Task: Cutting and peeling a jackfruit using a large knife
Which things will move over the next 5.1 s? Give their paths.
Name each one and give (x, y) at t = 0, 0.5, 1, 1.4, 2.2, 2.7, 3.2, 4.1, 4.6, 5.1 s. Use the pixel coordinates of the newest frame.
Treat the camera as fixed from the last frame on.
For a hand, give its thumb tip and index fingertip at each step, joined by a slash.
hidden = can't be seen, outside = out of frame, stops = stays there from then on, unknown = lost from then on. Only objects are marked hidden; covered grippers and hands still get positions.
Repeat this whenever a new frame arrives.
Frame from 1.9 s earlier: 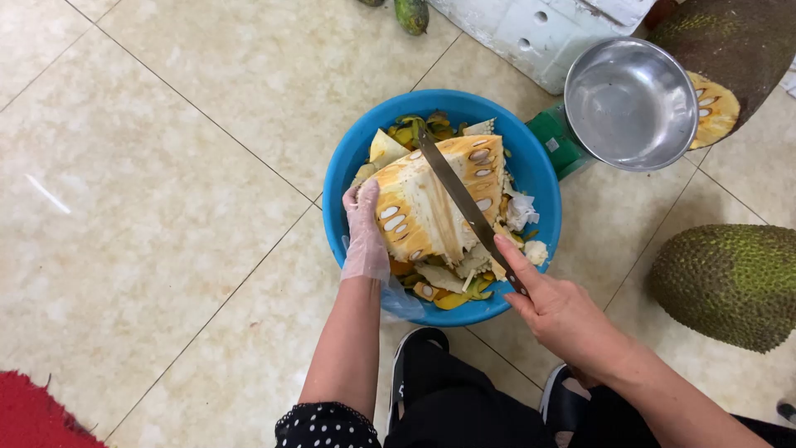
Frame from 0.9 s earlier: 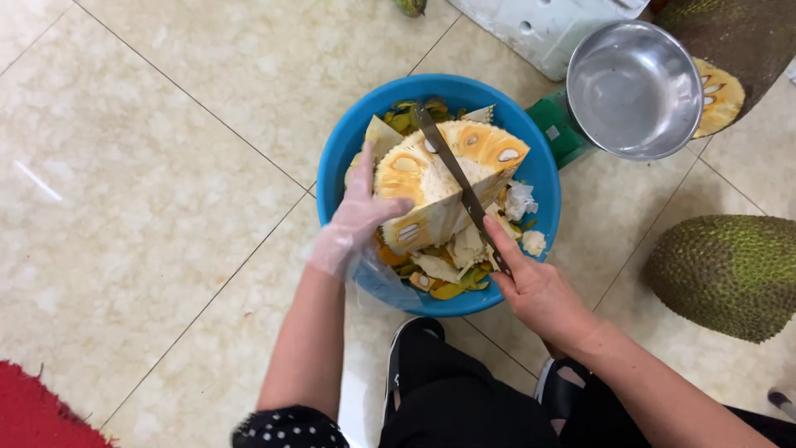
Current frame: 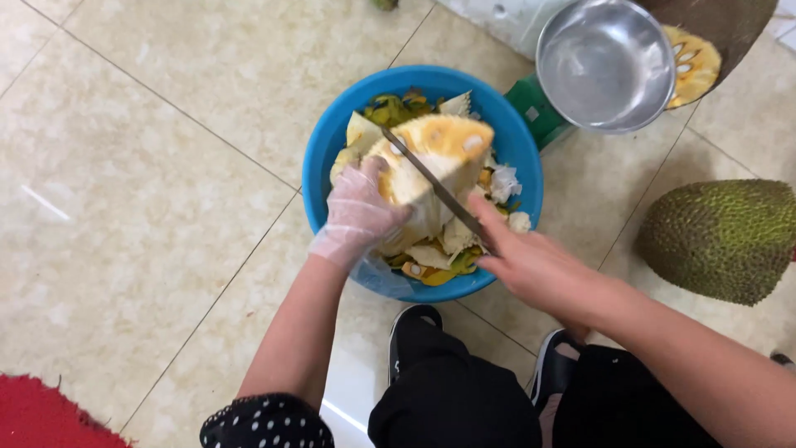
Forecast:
large knife with wooden handle: (460, 212) (453, 205) (459, 190) (452, 199) (470, 219) (456, 217) (453, 212) (480, 228) (548, 247) (517, 252)
jackfruit wedge: (425, 168) (431, 164) (443, 155) (433, 151) (433, 145) (421, 150) (387, 199) (385, 200) (399, 201) (397, 234)
triangular jackfruit wedge: hidden hidden hidden hidden hidden hidden (421, 145) (423, 125) stops
left hand: (412, 212)/(384, 172) (427, 208)/(398, 175) (435, 204)/(402, 157) (417, 213)/(393, 170) (421, 205)/(395, 171) (408, 205)/(374, 179) (384, 220)/(352, 192) (374, 218)/(346, 193) (410, 231)/(376, 198) (355, 170)/(366, 174)
right hand: (482, 265)/(469, 198) (455, 218)/(470, 222) (458, 224)/(476, 222) (455, 210)/(466, 211) (489, 259)/(503, 255) (475, 257)/(488, 255) (491, 262)/(500, 256) (516, 264)/(521, 267) (561, 293)/(588, 295) (525, 294)/(540, 299)

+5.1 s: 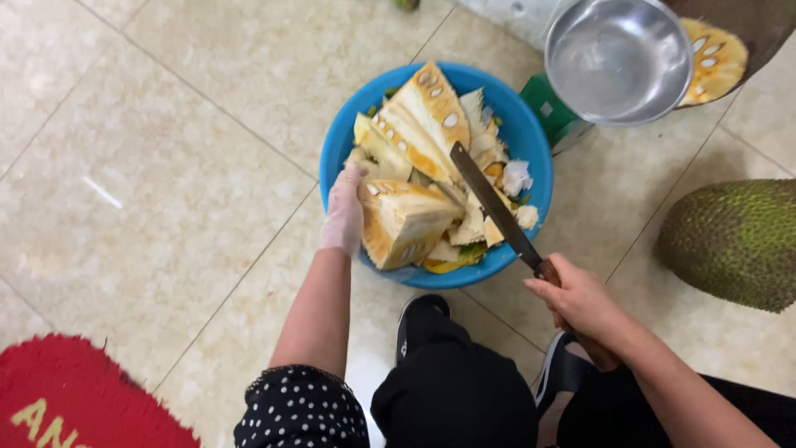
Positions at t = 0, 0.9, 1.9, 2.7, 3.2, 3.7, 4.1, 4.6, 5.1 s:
large knife with wooden handle: (520, 243) (481, 227) (451, 195) (445, 192) (449, 190) (447, 190) (445, 190) (441, 194) (435, 196)
jackfruit wedge: (404, 221) (394, 199) (395, 162) stops
left hand: (364, 158)/(377, 164) (324, 216)/(326, 227) (391, 165)/(351, 134) (299, 164)/(338, 139) (276, 201)/(308, 166) (373, 127)/(351, 120) (403, 169)/(350, 139) (402, 170)/(356, 144) (398, 169)/(356, 146)
right hand: (525, 283)/(541, 290) (490, 248)/(505, 249) (468, 242)/(455, 195) (470, 241)/(455, 191) (471, 235)/(460, 185) (470, 237)/(458, 188) (467, 241)/(457, 193) (463, 234)/(446, 189) (460, 241)/(443, 203)

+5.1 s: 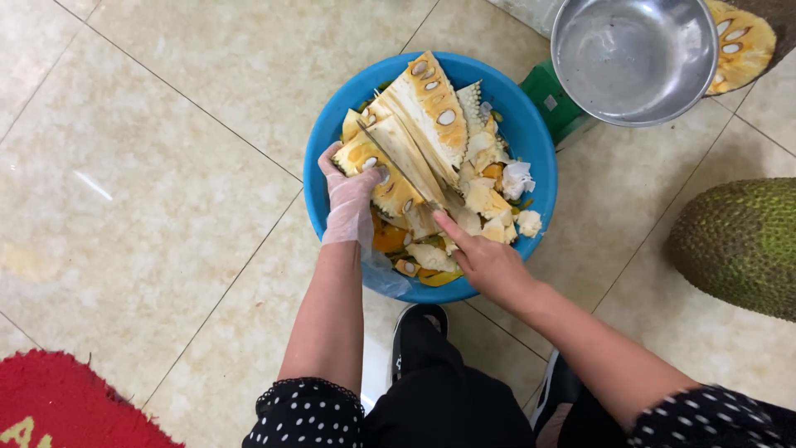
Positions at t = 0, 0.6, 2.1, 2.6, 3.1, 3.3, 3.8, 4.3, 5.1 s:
large knife with wooden handle: (430, 202) (422, 190) (456, 232) (465, 250) (459, 242) (447, 229) (454, 227) (473, 236) (484, 200)
jackfruit wedge: (383, 168) (392, 171) (424, 205) (425, 204) (428, 201) (425, 190) (425, 193) (423, 209) (379, 186)
left hand: (389, 172)/(343, 146) (395, 158)/(355, 144) (413, 190)/(384, 172) (412, 187)/(384, 168) (416, 186)/(390, 170) (409, 167)/(366, 152) (417, 168)/(376, 149) (410, 180)/(382, 162) (407, 208)/(341, 166)
right hand: (458, 251)/(439, 210) (442, 236)/(421, 182) (476, 288)/(458, 224) (486, 312)/(480, 262) (473, 296)/(466, 246) (456, 276)/(448, 226) (457, 284)/(448, 220) (492, 303)/(475, 229) (504, 262)/(498, 203)

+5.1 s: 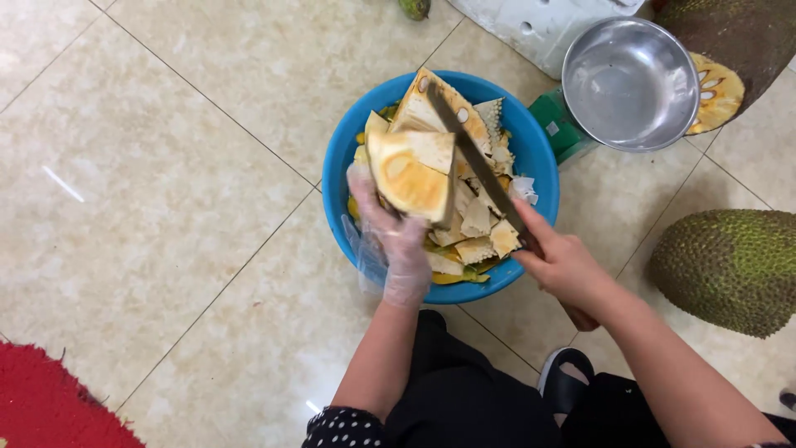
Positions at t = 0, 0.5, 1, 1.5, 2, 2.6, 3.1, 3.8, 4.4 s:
large knife with wooden handle: (500, 199) (507, 251) (494, 246) (491, 233) (475, 230) (471, 206) (479, 220) (461, 224) (473, 246)
jackfruit wedge: (412, 174) (423, 216) (418, 186) (424, 203) (425, 205) (430, 210) (434, 212) (433, 211) (442, 209)
left hand: (441, 195)/(377, 152) (388, 189)/(378, 187) (413, 206)/(358, 168) (416, 191)/(391, 185) (427, 194)/(398, 181) (428, 195)/(400, 169) (432, 204)/(407, 178) (427, 202)/(407, 181) (429, 198)/(409, 181)
right hand: (517, 257)/(513, 202) (525, 305)/(517, 253) (511, 290)/(498, 236) (501, 284)/(493, 226) (484, 263)/(470, 211) (503, 252)/(472, 204) (488, 252)/(468, 199) (470, 258)/(455, 205) (507, 308)/(480, 258)

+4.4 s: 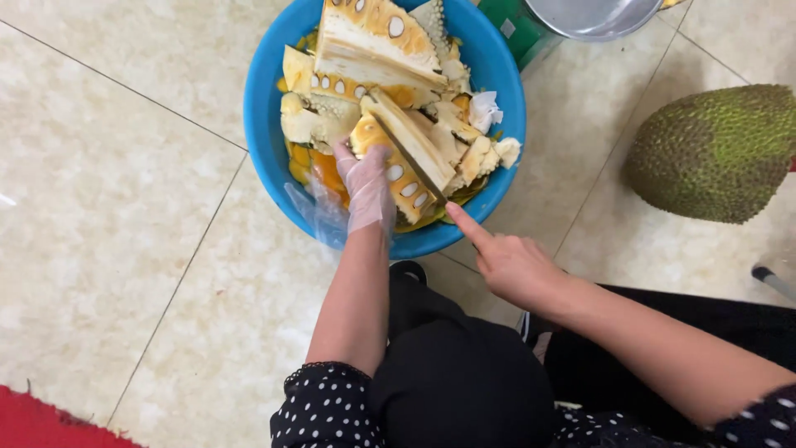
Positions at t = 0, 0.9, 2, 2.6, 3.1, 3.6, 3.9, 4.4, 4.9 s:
large knife with wooden handle: (438, 197) (426, 185) (435, 156) (424, 174) (443, 163) (435, 169) (436, 166) (528, 190) (526, 178)
jackfruit wedge: (400, 159) (395, 160) (375, 135) (384, 156) (400, 158) (395, 158) (403, 160) (405, 171) (370, 211)
left hand: (383, 150)/(358, 135) (375, 141)/(353, 137) (357, 100)/(320, 113) (336, 120)/(320, 153) (357, 122)/(383, 138) (355, 126)/(380, 133) (368, 130)/(388, 137) (370, 161)/(388, 145) (320, 218)/(343, 177)
right hand: (484, 256)/(448, 208) (456, 232)/(429, 192) (464, 197)/(416, 135) (459, 218)/(412, 156) (489, 202)/(450, 155) (500, 219)/(453, 178) (492, 210)/(446, 177) (562, 225)/(518, 164) (561, 217)/(516, 159)

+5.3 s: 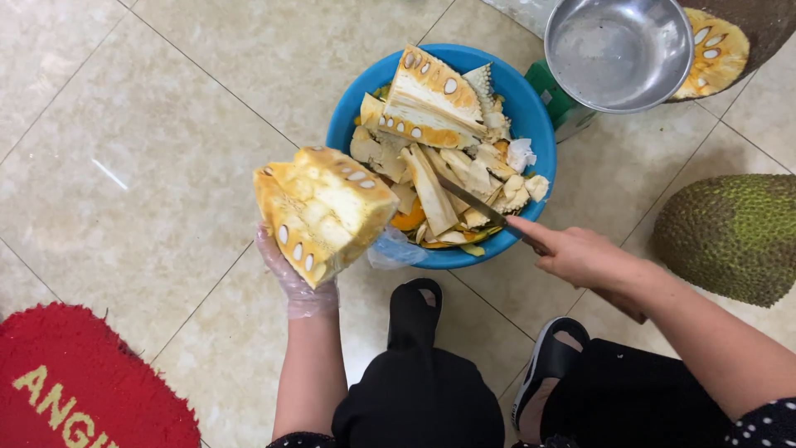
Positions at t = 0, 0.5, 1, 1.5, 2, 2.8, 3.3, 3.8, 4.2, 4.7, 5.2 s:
large knife with wooden handle: (500, 220) (472, 229) (516, 242) (512, 260) (525, 229) (484, 255) (484, 248) (471, 223) (484, 228) (484, 214) (541, 224)
jackfruit wedge: (323, 212) (340, 204) (371, 194) (392, 191) (419, 195) (429, 191) (432, 192) (436, 188) stops
left hand: (268, 219)/(299, 189) (282, 209)/(308, 181) (324, 182)/(345, 167) (348, 175)/(370, 161) (400, 189)/(397, 172) (411, 186)/(404, 174) (416, 182)/(389, 177) (418, 177)/(411, 173) (423, 172)/(420, 175) (424, 161)/(427, 169) (432, 161)/(424, 168)
right hand: (544, 261)/(513, 222) (519, 270)/(478, 235) (535, 275)/(511, 231) (526, 284)/(513, 235) (549, 292)/(540, 233) (515, 316)/(500, 274) (519, 304)/(494, 260) (500, 268)/(475, 228) (520, 278)/(489, 235) (519, 260)/(489, 223) (564, 262)/(541, 218)

